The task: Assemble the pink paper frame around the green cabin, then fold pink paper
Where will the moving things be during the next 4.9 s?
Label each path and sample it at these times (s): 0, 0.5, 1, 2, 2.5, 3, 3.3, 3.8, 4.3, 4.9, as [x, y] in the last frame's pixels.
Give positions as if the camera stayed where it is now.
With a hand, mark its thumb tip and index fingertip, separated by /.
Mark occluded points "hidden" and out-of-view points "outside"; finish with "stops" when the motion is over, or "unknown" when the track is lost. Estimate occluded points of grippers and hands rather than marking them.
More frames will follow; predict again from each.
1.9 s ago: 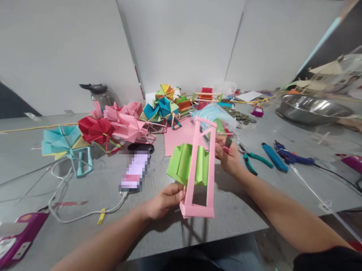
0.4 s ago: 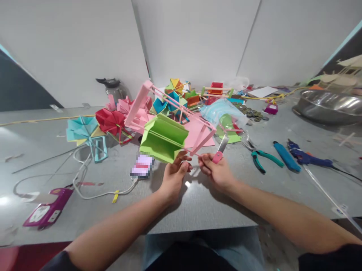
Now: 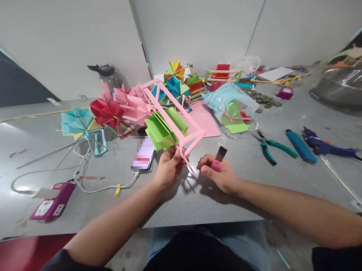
green paper wheel with pink frame: [170, 125] [188, 132] [187, 132] [186, 131] [184, 133] [186, 133] [185, 133] [189, 133] [187, 133] [186, 130]
left hand: [186, 149]/[182, 154] [192, 160]/[186, 166] [193, 160]/[189, 162] [189, 162]/[188, 167] [189, 160]/[187, 166] [193, 161]/[188, 166] [192, 161]/[188, 167] [192, 161]/[189, 170] [193, 161]/[187, 171] [197, 161]/[190, 166]
right hand: [202, 169]/[200, 171] [205, 168]/[204, 171] [203, 169]/[203, 172] [207, 172]/[205, 177] [205, 170]/[205, 176] unknown

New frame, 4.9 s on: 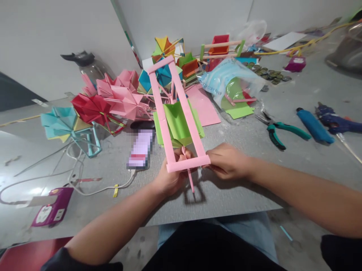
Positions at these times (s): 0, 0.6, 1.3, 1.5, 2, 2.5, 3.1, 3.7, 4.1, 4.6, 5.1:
green paper wheel with pink frame: [178, 121] [181, 120] [181, 120] [182, 120] [180, 121] [174, 120] [175, 120] [170, 122] [168, 123] [168, 123] [164, 122]
small knife with pink handle: hidden hidden hidden hidden hidden hidden hidden [204, 167] [206, 165] [205, 167] [198, 200]
right hand: [204, 165]/[205, 169] [201, 164]/[202, 169] [200, 166]/[201, 171] [200, 167]/[202, 172] [202, 168]/[203, 172] [205, 164]/[209, 169] [205, 164]/[207, 169] [191, 175]/[195, 177] [190, 171]/[193, 178] [189, 170]/[197, 175] [197, 174]/[199, 181]

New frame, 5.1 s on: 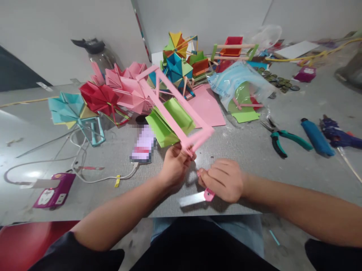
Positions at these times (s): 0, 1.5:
small knife with pink handle: [199, 197] [243, 125]
left hand: [197, 148]/[187, 155] [180, 141]/[179, 148]
right hand: [200, 172]/[201, 179] [246, 126]/[248, 134]

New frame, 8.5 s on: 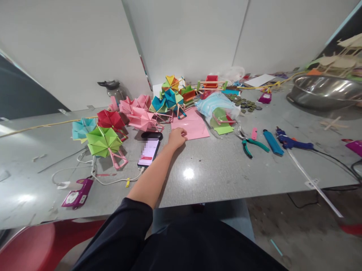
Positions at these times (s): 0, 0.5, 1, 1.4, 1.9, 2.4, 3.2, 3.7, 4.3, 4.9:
pink paper sheet: [191, 125] [191, 125] [191, 125] [191, 125] [191, 125] [189, 124] [201, 186] [200, 180] [200, 171] [190, 155]
left hand: [185, 139]/[187, 134] [184, 137]/[186, 133] [184, 136]/[187, 131] [189, 138]/[185, 127] [191, 139]/[185, 126] [181, 135]/[184, 133] [182, 198]/[188, 195] [188, 200]/[192, 193] [192, 203]/[200, 187] [194, 169]/[189, 159]

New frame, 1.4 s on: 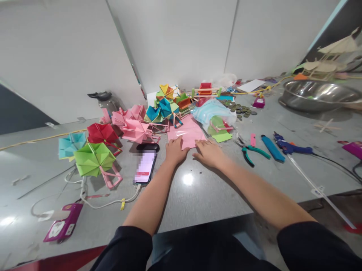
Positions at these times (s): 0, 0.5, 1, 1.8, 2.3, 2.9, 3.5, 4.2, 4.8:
pink paper sheet: [186, 133] [186, 133] [186, 133] [205, 204] [203, 196] [203, 185] [191, 167] [195, 171] [195, 171]
left hand: [187, 147]/[182, 136] [189, 149]/[182, 135] [179, 146]/[182, 143] [185, 219]/[191, 214] [192, 220]/[195, 211] [196, 223]/[203, 204] [195, 182]/[189, 171] [189, 174]/[189, 159] [195, 178]/[194, 165]
right hand: [192, 153]/[194, 141] [190, 157]/[191, 141] [194, 152]/[192, 139] [247, 205]/[241, 212] [237, 182]/[235, 180] [229, 176]/[227, 177] [205, 177]/[203, 178] [201, 168]/[195, 158] [202, 170]/[196, 162]

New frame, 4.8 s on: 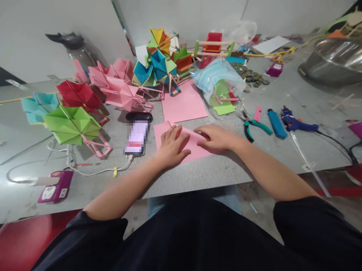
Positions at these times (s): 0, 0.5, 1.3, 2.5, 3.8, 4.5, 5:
left hand: [189, 151]/[189, 138] [188, 151]/[191, 137] [186, 151]/[193, 140] [190, 155]/[194, 141] [189, 154]/[195, 146] stops
right hand: [197, 143]/[192, 135] [202, 144]/[200, 138] [207, 147]/[212, 140] [207, 147]/[210, 140] [223, 150]/[221, 137] [223, 151]/[221, 137] [227, 152]/[227, 138]

